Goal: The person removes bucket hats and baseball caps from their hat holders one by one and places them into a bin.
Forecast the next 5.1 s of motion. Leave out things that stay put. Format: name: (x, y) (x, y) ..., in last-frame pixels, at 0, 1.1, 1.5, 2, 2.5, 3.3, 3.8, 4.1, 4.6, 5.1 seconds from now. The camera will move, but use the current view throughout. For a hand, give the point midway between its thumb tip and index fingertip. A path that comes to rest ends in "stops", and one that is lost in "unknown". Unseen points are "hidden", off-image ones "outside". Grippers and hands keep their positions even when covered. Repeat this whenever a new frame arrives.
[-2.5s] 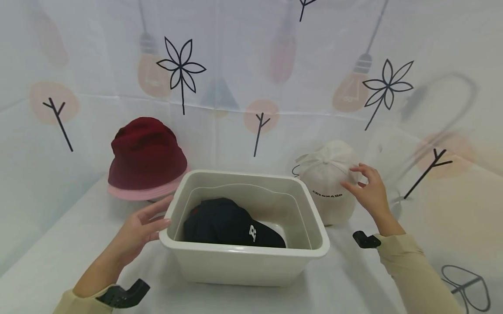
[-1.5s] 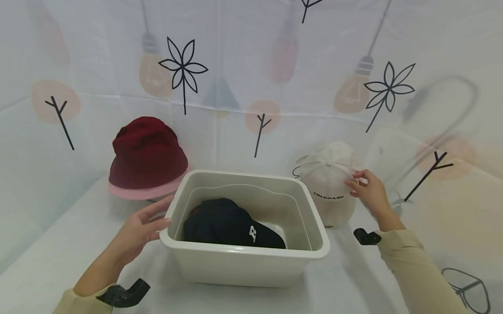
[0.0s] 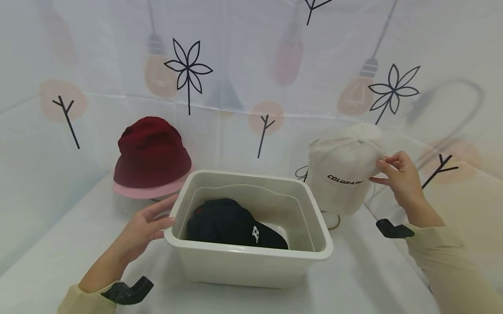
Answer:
white baseball cap: (345, 167) (347, 140) (340, 133) (317, 136) (289, 150) (258, 196) (248, 208) (243, 213) (240, 217) (237, 223)
right hand: (388, 162) (398, 139) (395, 136) (375, 138) (348, 145) (301, 171) (283, 182) (272, 189) (267, 206) (243, 217)

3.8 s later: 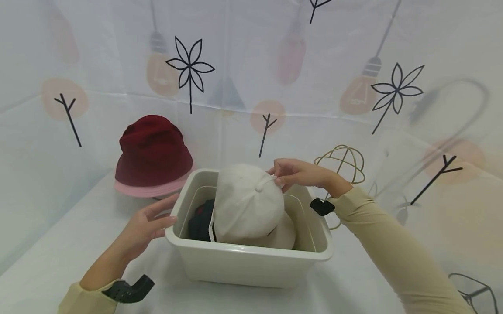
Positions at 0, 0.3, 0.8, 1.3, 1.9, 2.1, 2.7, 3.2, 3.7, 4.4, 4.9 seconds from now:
white baseball cap: (250, 208) (245, 212) (241, 216) (239, 223) (234, 230) (233, 230) (241, 224) stops
right hand: (285, 182) (274, 188) (268, 206) (244, 216) (232, 231) (235, 232) (246, 208) (266, 207) (299, 211) (327, 215) (325, 212)

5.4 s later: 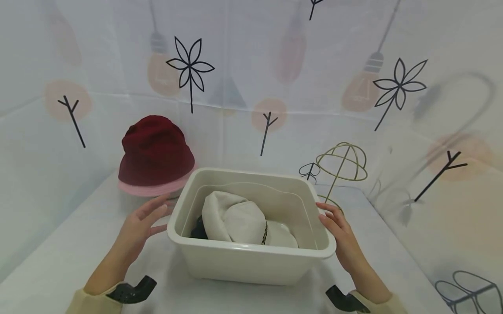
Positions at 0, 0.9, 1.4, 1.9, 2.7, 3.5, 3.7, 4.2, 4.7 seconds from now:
dark red bucket hat: (156, 153) (156, 153) (156, 153) (157, 152) (158, 152) (158, 142) (158, 135) (160, 110) (172, 105)
left hand: (173, 201) (138, 169) (137, 149) (139, 141) (141, 145) (139, 126) (141, 117) (139, 88) (147, 79)

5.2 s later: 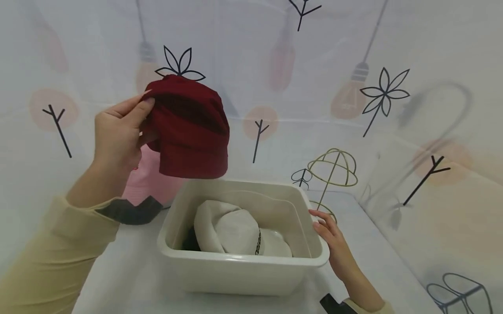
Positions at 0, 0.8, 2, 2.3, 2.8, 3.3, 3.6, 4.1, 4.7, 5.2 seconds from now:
dark red bucket hat: (190, 126) (233, 171) (261, 207) (267, 209) (268, 217) (272, 228) (276, 228) (268, 226) (264, 222) (264, 222)
left hand: (161, 95) (217, 131) (255, 192) (263, 206) (266, 210) (269, 232) (272, 236) (264, 213) (240, 194) (196, 183)

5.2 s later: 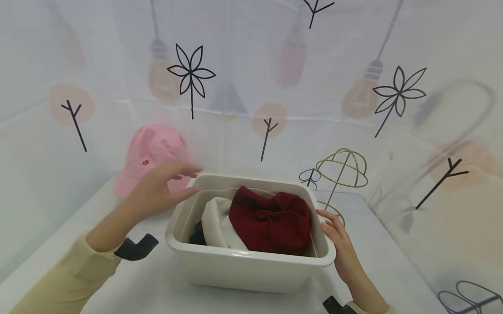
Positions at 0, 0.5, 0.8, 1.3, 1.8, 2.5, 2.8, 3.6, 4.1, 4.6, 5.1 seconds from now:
pink bucket hat: (156, 156) (156, 156) (156, 156) (156, 156) (159, 164) (160, 162) (157, 156) (178, 130) (178, 119) (188, 126) (206, 148)
left hand: (204, 181) (165, 173) (157, 168) (145, 157) (142, 154) (134, 155) (132, 146) (158, 112) (155, 94) (167, 98) (190, 120)

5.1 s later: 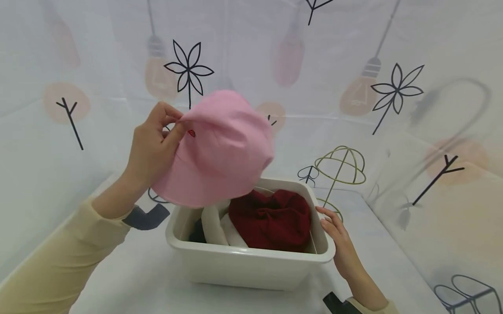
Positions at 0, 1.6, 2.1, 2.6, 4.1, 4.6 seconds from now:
pink bucket hat: (218, 150) (284, 212) (299, 211) (293, 218) (275, 225) (271, 224)
left hand: (191, 119) (273, 222) (286, 223) (293, 236) (280, 233) (270, 217)

